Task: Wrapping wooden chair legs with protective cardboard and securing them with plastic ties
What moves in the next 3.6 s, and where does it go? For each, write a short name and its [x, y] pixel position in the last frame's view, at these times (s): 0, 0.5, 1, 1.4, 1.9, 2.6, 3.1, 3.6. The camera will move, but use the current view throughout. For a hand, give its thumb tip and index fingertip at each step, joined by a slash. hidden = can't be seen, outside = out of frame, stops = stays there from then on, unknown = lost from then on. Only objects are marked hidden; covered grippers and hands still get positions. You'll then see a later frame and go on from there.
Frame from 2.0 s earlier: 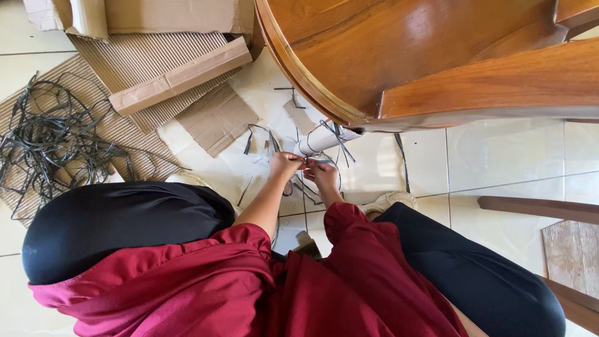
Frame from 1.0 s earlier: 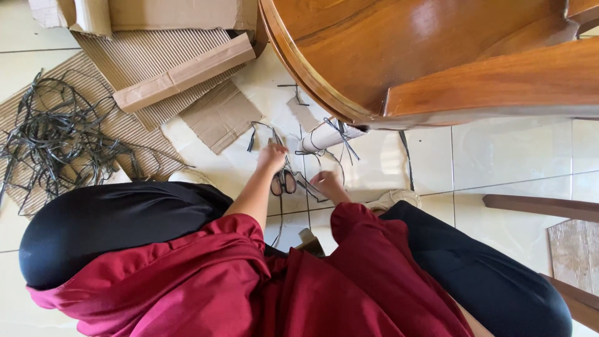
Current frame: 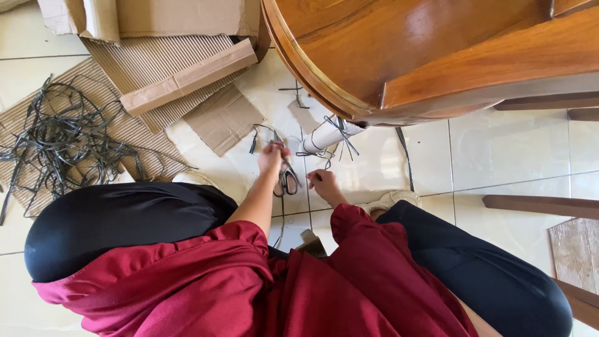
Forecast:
round-seat wooden chair: [412, 39] [412, 39] outside outside outside outside outside outside
left hand: [278, 145]/[283, 146] [277, 131]/[263, 126] [276, 41]/[306, 44] [296, 53]/[324, 61] [309, 103]/[321, 96] [258, 59]/[288, 53] [249, 70]/[274, 60] [255, 82]/[274, 71]
right hand: [310, 178]/[307, 177] [292, 138]/[292, 132] [351, 110]/[322, 100] [380, 118]/[343, 120] [382, 138]/[356, 159] [398, 142]/[369, 162] [398, 116]/[372, 141] [411, 102]/[381, 126]

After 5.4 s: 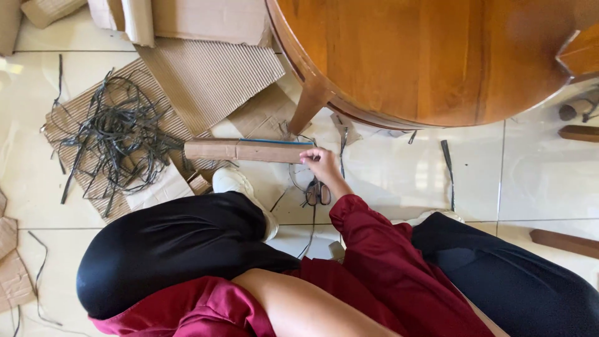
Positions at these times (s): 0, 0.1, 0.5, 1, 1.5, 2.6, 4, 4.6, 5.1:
long folded cardboard strip: [249, 151] [248, 157] [298, 161] [297, 176] [288, 140] [310, 121] [332, 151] stops
black plastic tie: hidden hidden hidden hidden hidden hidden [363, 162] [342, 150] [329, 171]
right hand: [303, 161]/[300, 155] [301, 159]/[299, 153] [322, 155]/[324, 151] [327, 177]/[323, 160] [314, 142]/[321, 138] [320, 140]/[339, 124] [355, 157]/[356, 159] [324, 152]/[333, 142] [338, 163]/[329, 141]

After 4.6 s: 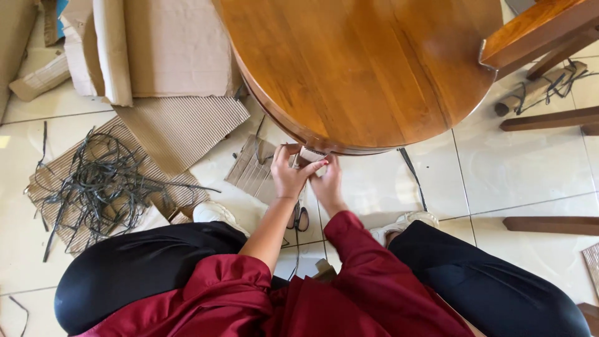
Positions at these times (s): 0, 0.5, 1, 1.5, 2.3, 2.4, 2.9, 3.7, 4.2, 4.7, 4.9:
black plastic tie: [325, 161] [315, 183] [301, 151] [315, 152] [318, 161] [320, 161] [318, 163] [317, 166] [320, 166] [314, 161] [313, 162]
left hand: [326, 163]/[300, 151] [323, 162]/[297, 142] [298, 141]/[299, 138] [300, 164]/[302, 161] [317, 166]/[322, 166] [317, 168]/[321, 168] [313, 170]/[315, 169] [314, 173]/[314, 178] [319, 175]/[317, 175] [285, 155]/[296, 164] [280, 148]/[291, 158]
right hand: [309, 166]/[315, 155] [323, 175]/[311, 155] [303, 168]/[310, 151] [316, 159]/[323, 150] [324, 173]/[322, 177] [322, 171]/[317, 172] [322, 174]/[319, 169] [315, 174]/[320, 157] [329, 161]/[327, 157] [338, 165]/[331, 166] [337, 168]/[329, 171]

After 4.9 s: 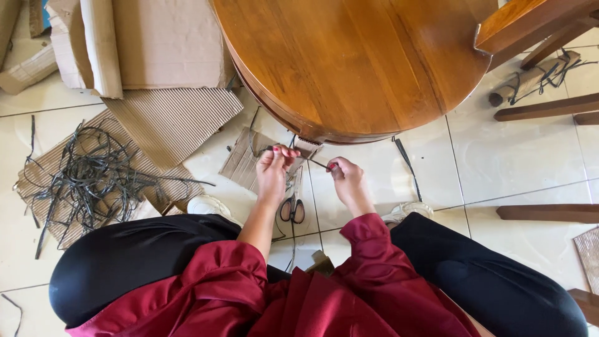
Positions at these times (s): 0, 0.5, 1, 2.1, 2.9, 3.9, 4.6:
left hand: [275, 145]/[286, 155] [278, 144]/[288, 155] [282, 142]/[288, 151] [317, 162]/[313, 160] [312, 161]/[308, 161] [312, 159]/[312, 154] [310, 165]/[308, 161]
right hand: [332, 165]/[325, 168] [341, 157]/[339, 166] [350, 136]/[352, 138] [329, 160]/[326, 168] [317, 165]/[318, 159] [323, 158]/[321, 154] [326, 156]/[324, 155]

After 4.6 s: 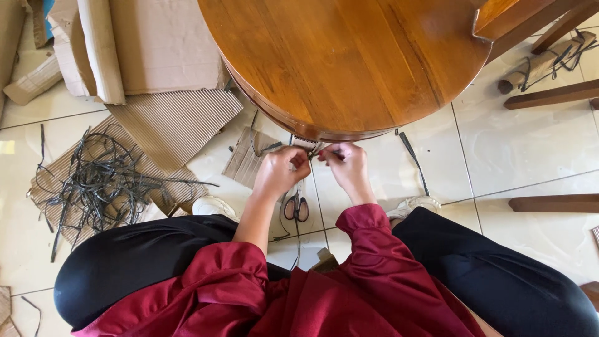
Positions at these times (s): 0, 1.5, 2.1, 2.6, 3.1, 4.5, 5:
black plastic tie: [264, 149] [264, 149] [263, 157] [300, 176] [361, 151] [308, 179] [312, 175]
left hand: [309, 165]/[307, 161] [281, 173]/[267, 152] [283, 169]/[265, 158] [317, 200]/[316, 195] [293, 157]/[291, 157] [304, 174]/[307, 171] [305, 176]/[308, 173]
right hand: [325, 155]/[323, 154] [321, 207]/[323, 207] [325, 206]/[324, 204] [313, 188]/[314, 192] [360, 156]/[360, 157] [310, 176]/[306, 178] [309, 169]/[310, 170]

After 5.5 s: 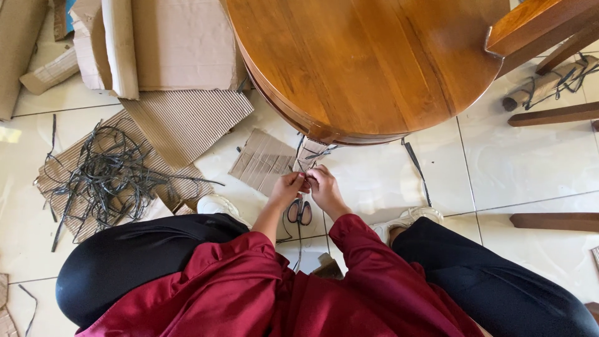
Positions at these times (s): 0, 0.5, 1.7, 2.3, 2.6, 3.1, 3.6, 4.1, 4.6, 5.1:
black plastic tie: [305, 175] [309, 164] [317, 162] [317, 167] [317, 166] [311, 165] stops
left hand: [301, 175]/[300, 170] [295, 172]/[302, 170] [307, 167]/[307, 165] [310, 166]/[306, 166] [310, 168]/[306, 167] [308, 167]/[306, 166] [307, 168]/[308, 169] [306, 170]/[305, 167] [308, 171]/[311, 166] [303, 168]/[301, 166]
right hand: [307, 176]/[307, 176] [323, 156]/[323, 160] [327, 162]/[328, 162] [315, 187]/[314, 181] [326, 160]/[327, 157] [313, 170]/[313, 166] [314, 166]/[314, 164] [315, 165]/[321, 160] [313, 167]/[318, 160] [320, 163]/[325, 160]

